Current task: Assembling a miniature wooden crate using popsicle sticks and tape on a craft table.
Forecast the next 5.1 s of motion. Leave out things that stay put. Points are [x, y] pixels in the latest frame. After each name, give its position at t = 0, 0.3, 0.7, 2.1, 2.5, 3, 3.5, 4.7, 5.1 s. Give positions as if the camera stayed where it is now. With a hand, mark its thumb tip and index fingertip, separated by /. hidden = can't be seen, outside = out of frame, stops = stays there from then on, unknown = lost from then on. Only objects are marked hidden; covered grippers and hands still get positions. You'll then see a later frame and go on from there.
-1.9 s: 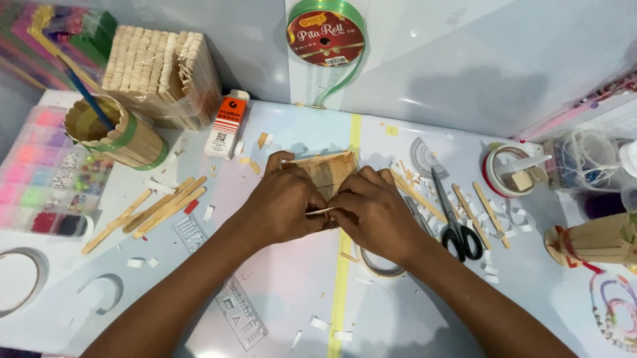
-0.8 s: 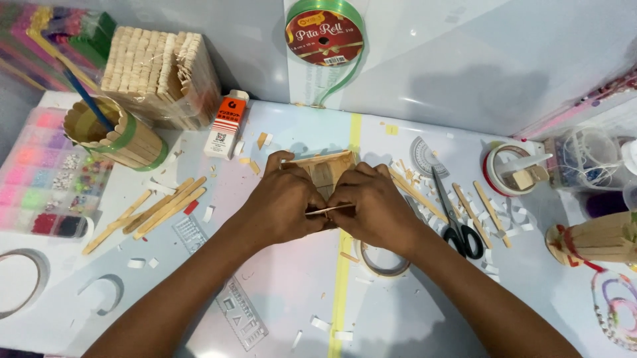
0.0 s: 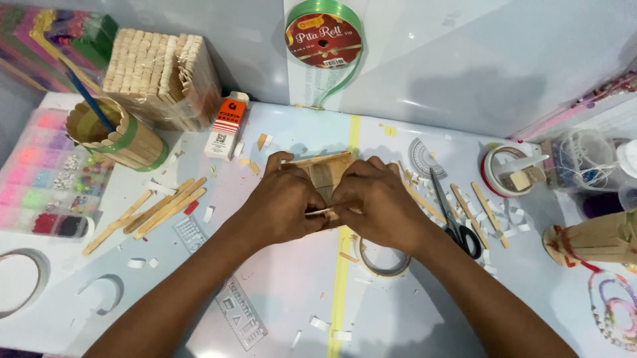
left hand: [323, 222]/[323, 214] [317, 223]/[320, 216] [317, 219]/[316, 216] [317, 218]/[316, 215] [320, 218]/[314, 217] [318, 217]/[312, 218] [317, 216]/[315, 214] [319, 195]/[312, 211] [320, 211]/[312, 214]
right hand: [341, 208]/[339, 206] [332, 222]/[336, 226] [330, 216]/[334, 219] [405, 221]/[403, 222] [335, 218]/[333, 212] [331, 212]/[329, 212] [326, 213]/[323, 210] [382, 205]/[377, 201] [404, 227]/[395, 218]

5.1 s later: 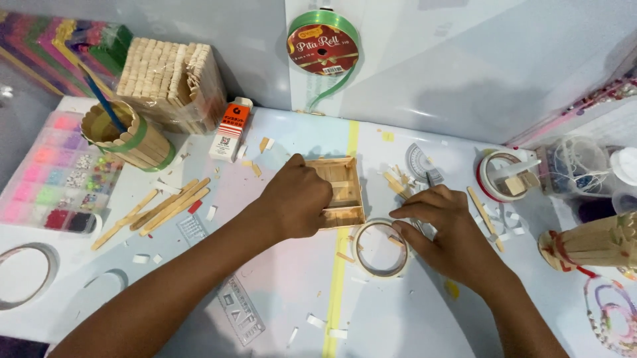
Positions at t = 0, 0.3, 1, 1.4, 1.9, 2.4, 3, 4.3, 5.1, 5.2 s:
short cut piece of popsicle stick: [395, 241] [395, 241] [395, 241] [395, 241] [392, 238] [388, 228] [327, 212] hidden hidden hidden
left hand: [319, 212]/[311, 214] [320, 214]/[307, 217] [325, 218]/[313, 220] [366, 290]/[358, 294] unknown
right hand: [399, 227]/[391, 218] [402, 227]/[393, 219] [400, 230]/[391, 222] [414, 214]/[406, 206] [399, 242]/[394, 239] [388, 232]/[381, 232] [333, 217]/[336, 210] stops

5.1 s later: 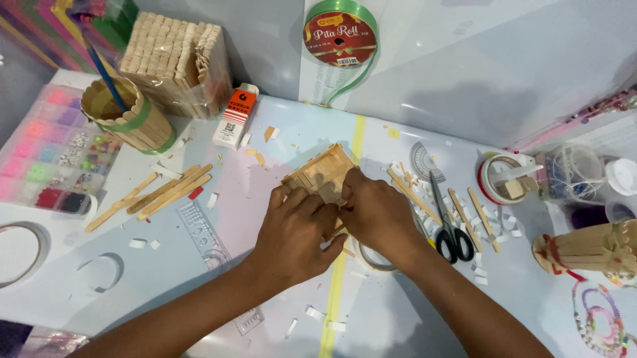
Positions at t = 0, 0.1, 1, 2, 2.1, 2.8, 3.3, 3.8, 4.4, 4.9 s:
popsicle-stick crate: [325, 187] [326, 187] [334, 197] [336, 197] [337, 197] [335, 197] [334, 203] [322, 218] [345, 224] [344, 222]
left hand: [343, 232]/[330, 224] [343, 231]/[331, 220] [360, 255]/[347, 208] [356, 246]/[346, 213] [356, 247]/[342, 214] [356, 246]/[346, 213] [362, 251]/[356, 199] [306, 190]/[315, 160] [336, 214]/[340, 162] [332, 211]/[330, 175]
right hand: [343, 213]/[349, 201] [344, 213]/[348, 204] [387, 224]/[354, 214] [368, 230]/[355, 218] [366, 225]/[356, 219] [368, 227]/[352, 211] [368, 218]/[367, 208] [353, 216]/[358, 203] [363, 189]/[357, 186] [390, 183]/[388, 180]

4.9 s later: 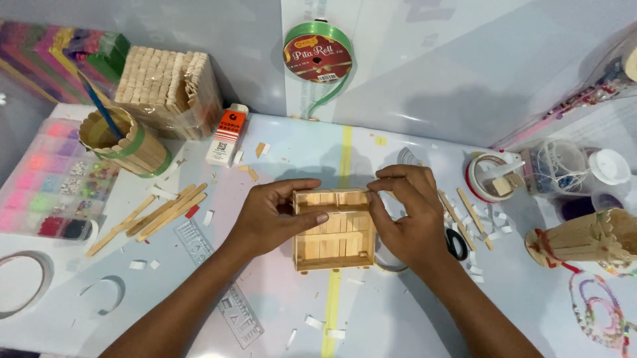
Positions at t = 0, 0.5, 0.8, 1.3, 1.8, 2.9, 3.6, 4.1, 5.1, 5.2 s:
popsicle-stick crate: [333, 230] [333, 229] [336, 229] [341, 231] [337, 230] [331, 236] [332, 245] stops
left hand: [322, 220]/[319, 185] [322, 225]/[319, 183] [325, 222]/[321, 178] [352, 229]/[337, 204] [353, 237]/[337, 205] [311, 219]/[325, 195] [320, 233]/[333, 200] stops
right hand: [373, 189]/[370, 187] [372, 203]/[369, 180] [369, 200]/[355, 188] [366, 194]/[354, 187] [366, 197]/[351, 189] [344, 223]/[350, 207] [342, 224]/[340, 214] stops

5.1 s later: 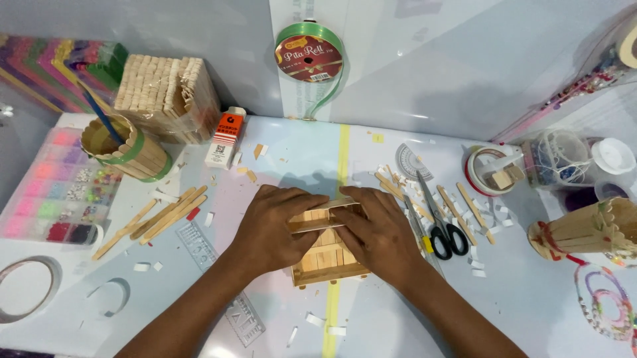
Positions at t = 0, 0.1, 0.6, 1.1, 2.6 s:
right hand: [338, 221]/[333, 216] [338, 221]/[334, 216] [340, 224]/[342, 212] [337, 234]/[365, 213] [335, 225]/[335, 214]

